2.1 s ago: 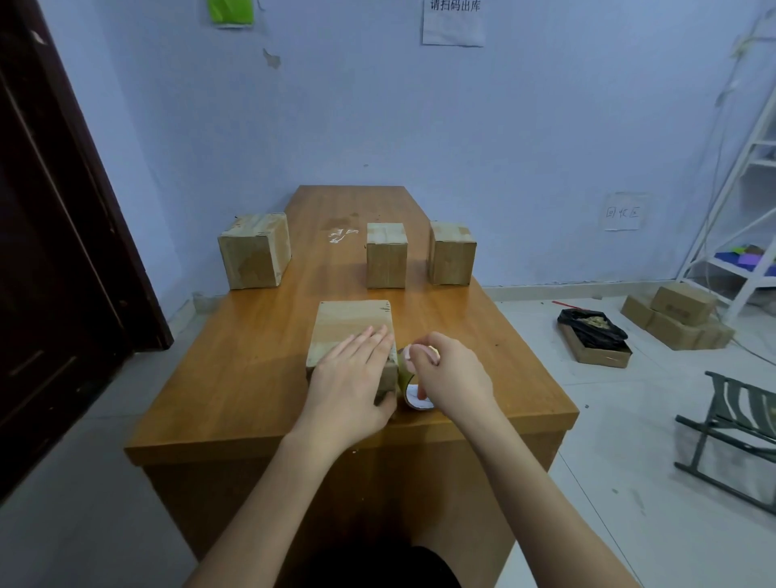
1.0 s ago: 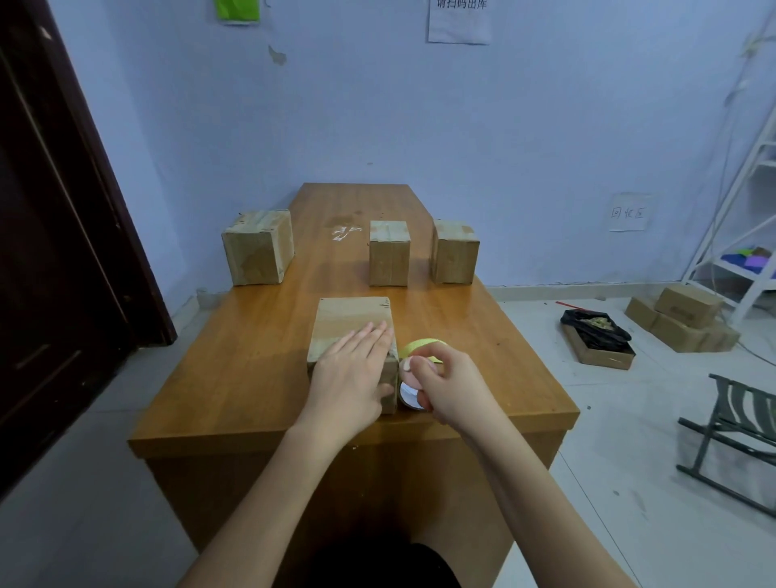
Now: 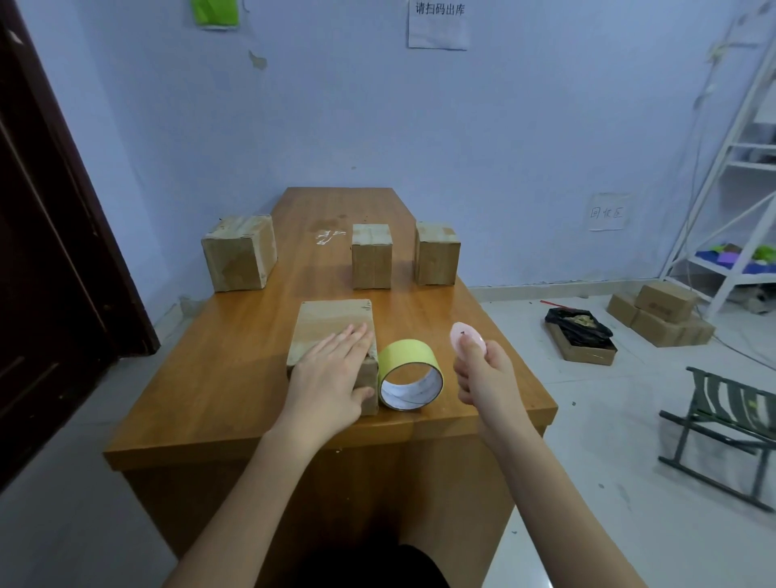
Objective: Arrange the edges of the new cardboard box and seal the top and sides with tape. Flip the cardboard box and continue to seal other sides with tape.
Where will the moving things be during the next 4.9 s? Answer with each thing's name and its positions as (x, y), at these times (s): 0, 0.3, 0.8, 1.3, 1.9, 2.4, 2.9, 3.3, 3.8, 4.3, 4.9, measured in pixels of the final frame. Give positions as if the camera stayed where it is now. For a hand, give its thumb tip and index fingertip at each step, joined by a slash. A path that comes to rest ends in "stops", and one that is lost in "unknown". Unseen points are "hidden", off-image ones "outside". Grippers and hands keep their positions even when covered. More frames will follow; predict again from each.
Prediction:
brown cardboard box: (333, 348) (333, 349) (333, 348) (332, 350) (334, 350) (335, 349) (335, 349) (334, 350) (334, 351) (348, 354) (345, 339)
yellowish roll of packing tape: (410, 375) (410, 375) (410, 375) (410, 375) (418, 374) (420, 388) (420, 372) (421, 356) (460, 366) (469, 366) (445, 373)
small pink oval cutter: (467, 339) (481, 347) (483, 371) (472, 368) stops
left hand: (382, 375)/(377, 310) (383, 375)/(377, 310) (383, 373)/(376, 310) (382, 375)/(376, 310) (380, 376)/(375, 312) (380, 375)/(379, 312) (378, 376)/(380, 315) (387, 378)/(378, 315) (389, 347)/(376, 315) (360, 320)/(353, 305) (325, 333)/(308, 310)
right hand: (466, 332)/(458, 346) (480, 340)/(485, 366) (492, 358)/(506, 375) (372, 349)/(381, 355) (372, 349)/(382, 362) (386, 353)/(390, 367) (373, 355)/(388, 354) (404, 342)/(413, 336) (422, 365)/(423, 348) (403, 349)/(413, 326) (369, 348)/(360, 334)

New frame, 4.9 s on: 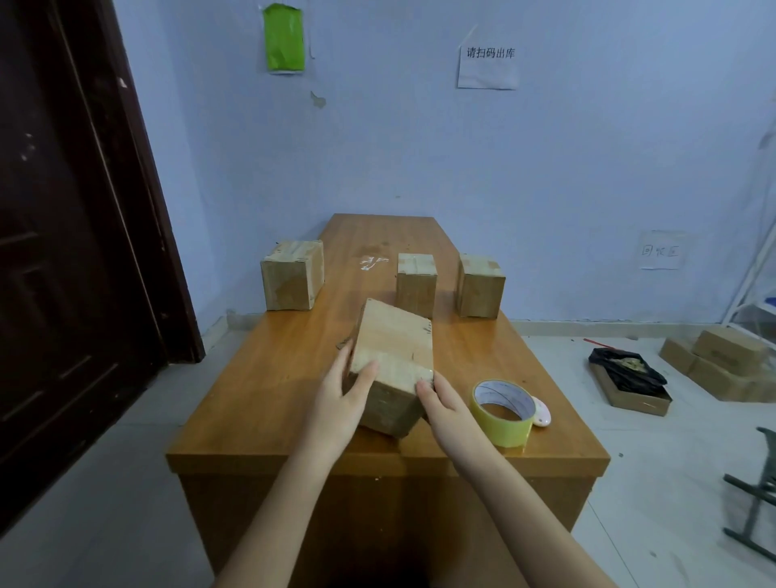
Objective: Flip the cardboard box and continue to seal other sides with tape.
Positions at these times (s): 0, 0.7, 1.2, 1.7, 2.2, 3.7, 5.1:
brown cardboard box: (393, 367) (400, 378) (399, 378) (395, 392) (376, 395) (415, 389) (413, 387)
left hand: (377, 360)/(359, 336) (429, 401)/(378, 330) (402, 370)/(378, 333) (409, 405)/(408, 346) (334, 406)/(358, 379) (374, 414)/(378, 374) (375, 411)/(386, 391)
right hand: (416, 378)/(406, 363) (417, 359)/(418, 349) (423, 377)/(427, 352) (460, 365)/(449, 357) (395, 340)/(390, 331) (409, 405)/(388, 392) (404, 395)/(390, 377)

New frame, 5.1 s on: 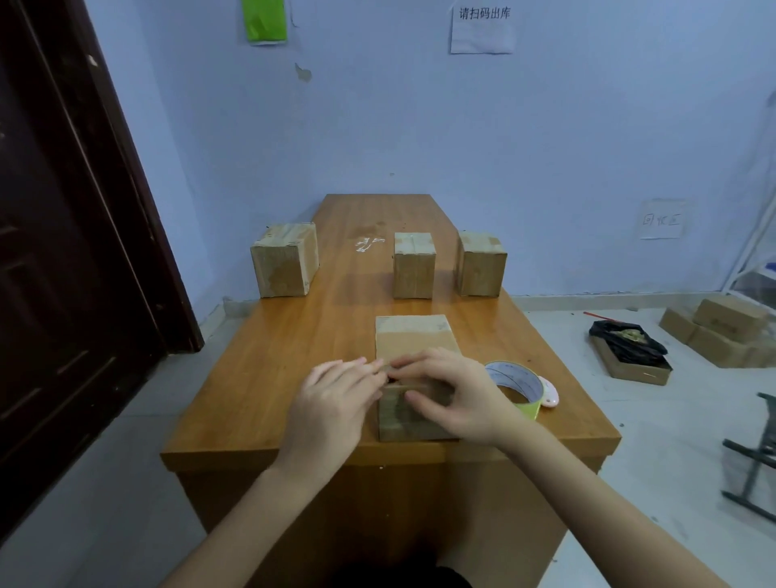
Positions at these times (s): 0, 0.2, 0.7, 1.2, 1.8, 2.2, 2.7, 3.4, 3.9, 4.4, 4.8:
yellowish roll of packing tape: (513, 390) (513, 390) (516, 383) (566, 383) (477, 354) (425, 339) (450, 348) stops
left hand: (376, 401)/(388, 380) (378, 392)/(371, 350) (400, 386)/(388, 330) (505, 356)/(500, 325) (405, 316)/(410, 319) (377, 322)/(379, 337) (352, 329)/(355, 358) (362, 348)/(361, 376) (369, 375)/(368, 390) (400, 376)/(371, 340) (419, 409)/(397, 366)
right hand: (407, 383)/(390, 365) (494, 327)/(476, 305) (490, 409)/(515, 340) (523, 412)/(530, 312) (427, 363)/(476, 289) (448, 338)/(444, 310) (475, 331)/(452, 293) (472, 335)/(429, 296) (458, 325)/(429, 294) (461, 327)/(430, 295) (456, 322)/(429, 285)

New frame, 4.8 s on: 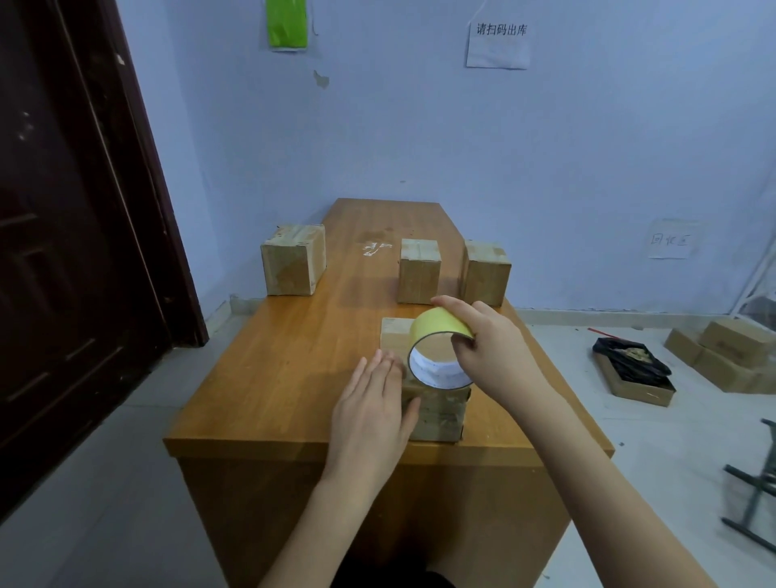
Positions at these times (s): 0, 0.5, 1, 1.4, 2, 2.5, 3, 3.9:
brown cardboard box: (423, 382) (422, 382) (394, 374) (386, 373) stops
yellowish roll of packing tape: (441, 348) (445, 348) (436, 342) (433, 344) (459, 349) (469, 361) (470, 376) (465, 376)
left hand: (416, 409)/(396, 367) (413, 416)/(396, 376) (398, 396)/(376, 348) (399, 392)/(382, 345) (401, 389)/(388, 342) (402, 389)/(391, 336) (412, 414)/(403, 350) (401, 385)/(400, 336)
right hand: (456, 327)/(432, 289) (455, 353)/(461, 360) (441, 350)/(438, 347) (443, 354)/(442, 351) (448, 362)/(450, 361) (449, 376)/(456, 373) (446, 389)/(453, 392) (442, 387)/(448, 390)

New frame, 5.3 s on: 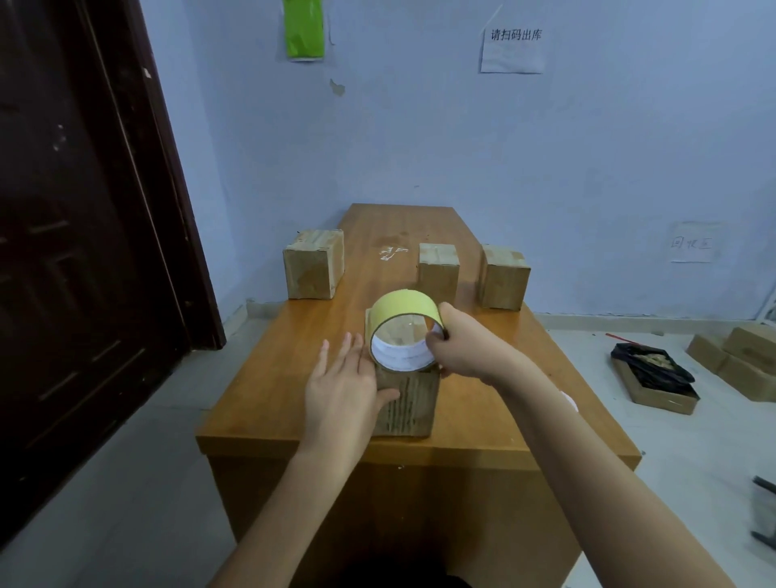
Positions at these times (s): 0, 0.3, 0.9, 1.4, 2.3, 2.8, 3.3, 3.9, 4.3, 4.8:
brown cardboard box: (401, 378) (400, 373) (393, 373) (395, 371) (396, 367) (394, 363) (396, 368) (395, 359) (420, 368) (407, 383)
yellowish roll of packing tape: (406, 330) (430, 329) (419, 328) (435, 332) (468, 361) (468, 367) (467, 366) (470, 364) (481, 351) (425, 343)
left hand: (406, 377)/(372, 327) (404, 372)/(375, 315) (403, 407)/(373, 356) (417, 386)/(381, 322) (412, 400)/(384, 327) (448, 384)/(436, 325) (400, 384)/(394, 331) (445, 377)/(434, 322) (448, 371)/(428, 321) (402, 372)/(382, 321)
right hand: (426, 332)/(427, 332) (439, 336)/(436, 335) (408, 341)/(432, 332) (424, 342)/(431, 341) (451, 376)/(454, 376) (448, 375)/(449, 376) (447, 377)/(447, 378) (446, 369)/(449, 372) (462, 358)/(459, 365) (440, 337)/(438, 332)

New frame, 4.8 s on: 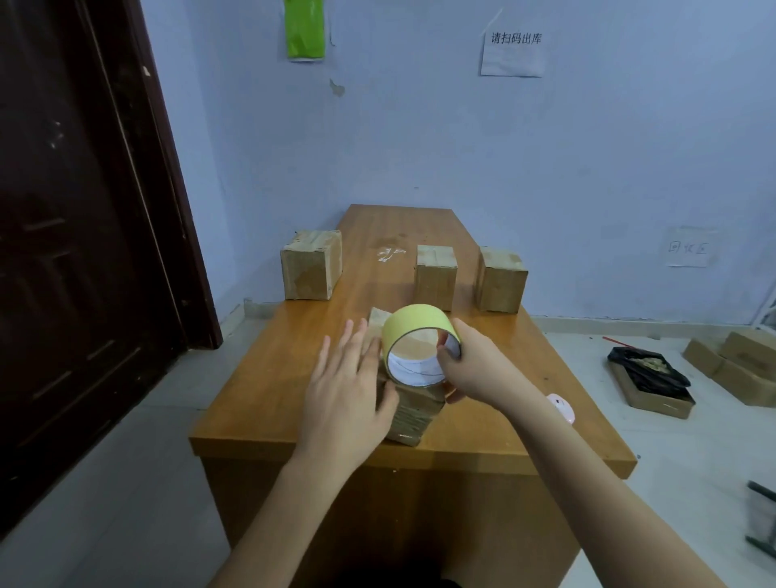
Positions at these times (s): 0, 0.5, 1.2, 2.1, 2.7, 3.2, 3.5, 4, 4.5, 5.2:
brown cardboard box: (403, 386) (388, 388) (388, 380) (386, 378) (387, 376) (386, 376) (383, 372) (387, 377) (382, 369) (415, 368)
yellowish roll of packing tape: (421, 346) (402, 347) (440, 350) (446, 355) (463, 366) (463, 379) (464, 380) (462, 380) (462, 382) (476, 351)
left hand: (397, 375)/(378, 324) (397, 403)/(361, 346) (403, 405)/(363, 336) (413, 400)/(392, 338) (413, 408)/(398, 344) (413, 412)/(403, 351) (456, 393)/(430, 335) (398, 384)/(373, 326) (440, 394)/(426, 336) (429, 372)/(421, 328)
right hand: (436, 340)/(434, 335) (421, 358)/(419, 342) (438, 357)/(443, 346) (449, 364)/(451, 360) (448, 376)/(454, 368) (447, 392)/(443, 392) (446, 392)/(439, 388) (443, 391)/(442, 391) (443, 393)/(439, 390) (459, 363)/(459, 361)

